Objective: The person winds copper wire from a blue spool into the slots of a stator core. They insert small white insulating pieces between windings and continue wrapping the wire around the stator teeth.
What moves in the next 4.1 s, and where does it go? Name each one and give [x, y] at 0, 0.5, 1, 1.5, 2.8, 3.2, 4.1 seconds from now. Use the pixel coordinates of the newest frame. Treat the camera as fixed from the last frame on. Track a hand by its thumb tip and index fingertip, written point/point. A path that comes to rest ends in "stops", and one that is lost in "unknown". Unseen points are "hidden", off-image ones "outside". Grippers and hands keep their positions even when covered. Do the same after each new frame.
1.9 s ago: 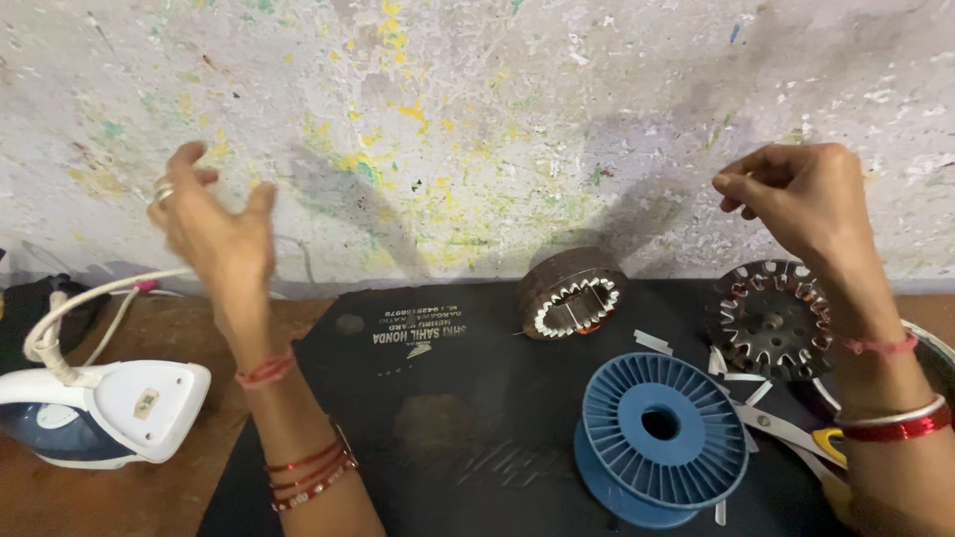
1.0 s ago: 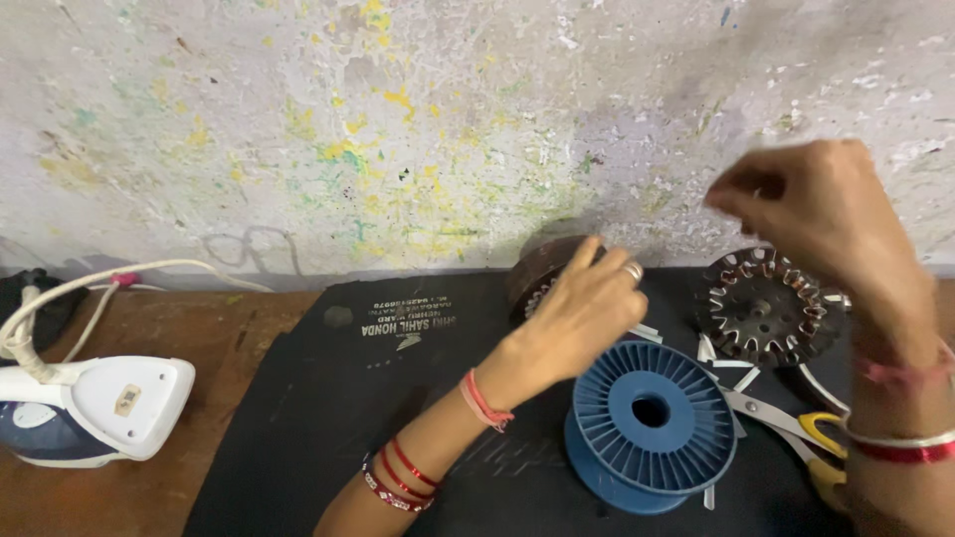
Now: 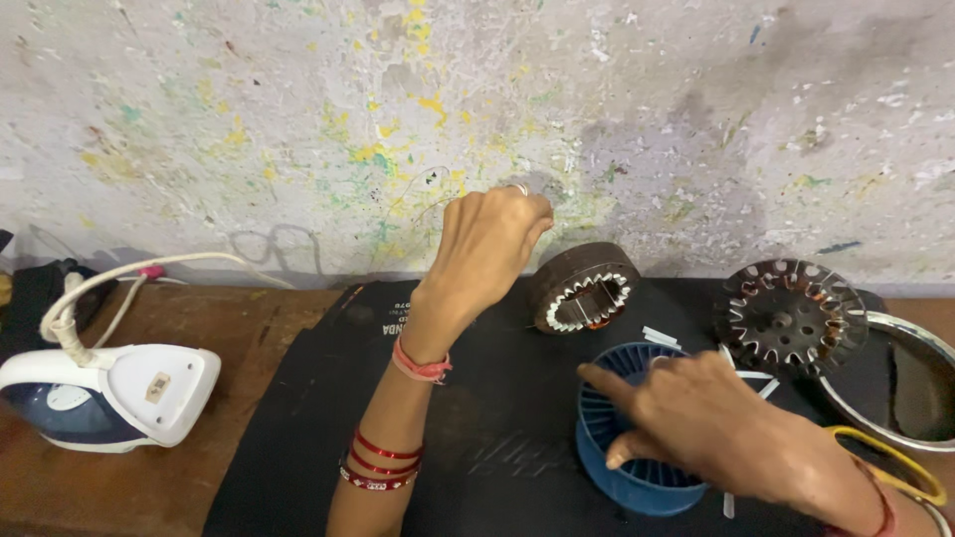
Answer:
blue spool of copper wire: [651, 430] [638, 426] [709, 341] [730, 150] [670, 277] [704, 161] [703, 146]
left hand: [548, 220]/[543, 219] [549, 220]/[544, 217] [535, 186]/[530, 183] [682, 302]/[688, 301] [570, 242]/[575, 256] [624, 289]/[639, 303] [632, 280]/[641, 303]
right hand: [618, 464]/[592, 360] [626, 475]/[596, 345] [707, 290]/[677, 246] [839, 138]/[806, 111] [760, 158]/[679, 169] [768, 156]/[793, 94] [824, 167]/[769, 101]

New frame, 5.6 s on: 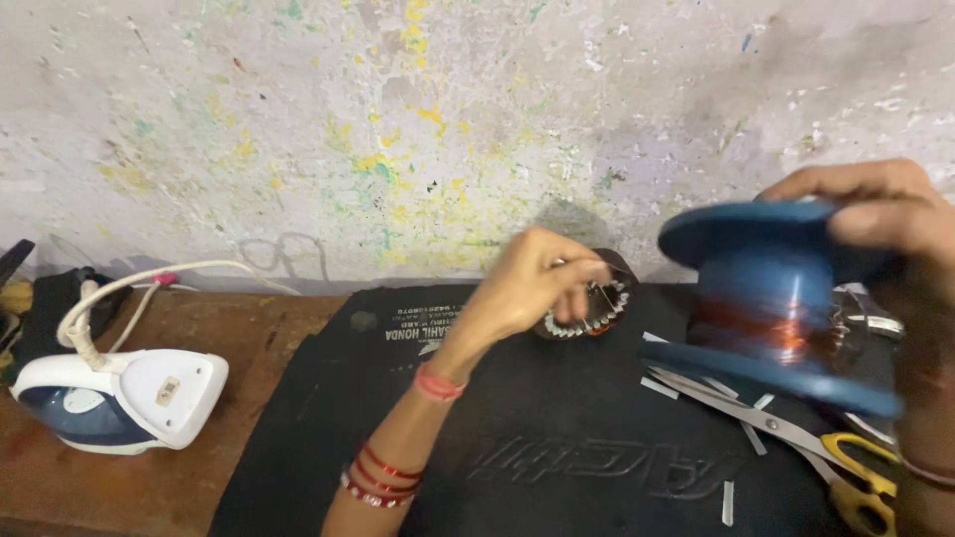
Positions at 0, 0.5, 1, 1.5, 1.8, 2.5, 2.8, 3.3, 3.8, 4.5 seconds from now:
blue spool of copper wire: [768, 303] [712, 149] [721, 194] [731, 312] [714, 161] [709, 198] [700, 155] [678, 196] [696, 184] [662, 264]
left hand: [597, 264]/[605, 278] [656, 325]/[668, 346] [610, 289]/[629, 306] [581, 264]/[591, 284] [626, 300]/[644, 319] [619, 282]/[637, 301] [671, 317]/[682, 334] [569, 232]/[575, 236] [614, 287]/[613, 307] [543, 241]/[547, 256]
right hand: [797, 191]/[757, 168] [824, 152]/[785, 108] [778, 186]/[816, 116] [775, 226]/[705, 195] [768, 178]/[815, 84] [764, 185]/[798, 111] [830, 133]/[755, 107] [725, 218]/[752, 126] [793, 146]/[727, 131] [709, 220]/[664, 192]

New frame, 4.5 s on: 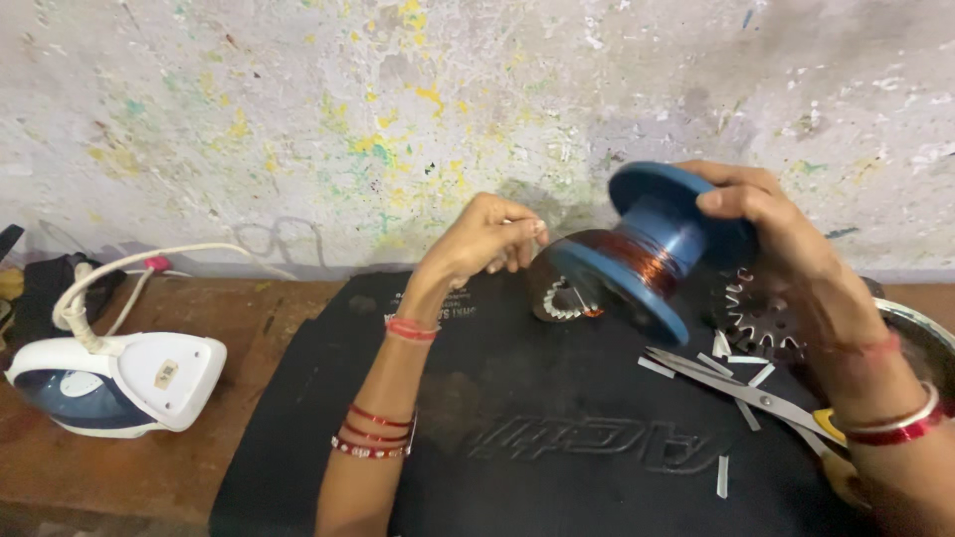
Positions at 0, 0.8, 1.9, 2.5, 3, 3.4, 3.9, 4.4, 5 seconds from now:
blue spool of copper wire: [657, 246] [668, 148] [698, 116] [720, 203] [666, 178] [721, 242] [697, 143] [666, 192] [697, 244]
left hand: [539, 225]/[542, 241] [636, 274]/[646, 291] [669, 296]/[683, 314] [615, 248]/[634, 265] [655, 280]/[667, 290] [584, 231]/[596, 248] [648, 284]/[656, 307] [588, 215]/[613, 232] [610, 258]/[617, 273]
right hand: [704, 202]/[659, 175] [754, 151]/[736, 100] [813, 116]/[757, 83] [765, 167]/[777, 122] [804, 129]/[732, 122] [746, 200]/[741, 157] [832, 116]/[741, 106] [725, 246]/[724, 126] [783, 162]/[718, 170]

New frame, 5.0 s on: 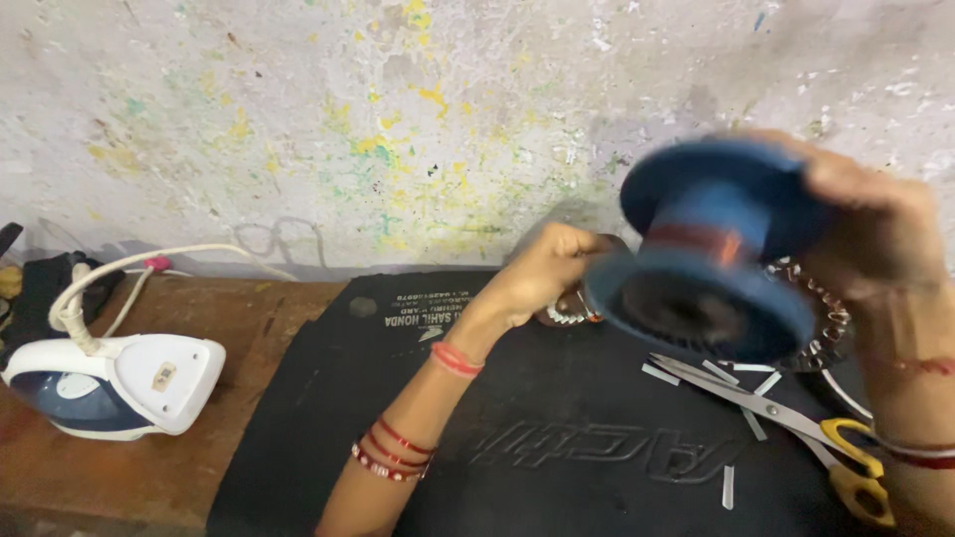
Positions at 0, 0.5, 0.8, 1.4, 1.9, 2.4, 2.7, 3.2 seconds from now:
blue spool of copper wire: [707, 249] [739, 298] [757, 364] [693, 439] stops
left hand: [616, 262]/[624, 277] [653, 280]/[666, 273] [620, 260]/[638, 260] [545, 323]/[557, 252] [561, 316]/[559, 276] [560, 315]/[558, 286] [547, 315]/[548, 285] [565, 318]/[553, 280]
right hand: [799, 167]/[729, 174] [751, 298]/[732, 225] [734, 391]/[718, 277] [666, 369]/[661, 328] [623, 329]/[619, 329] [617, 317]/[612, 317] [609, 321]/[605, 322] [620, 316]/[622, 305]

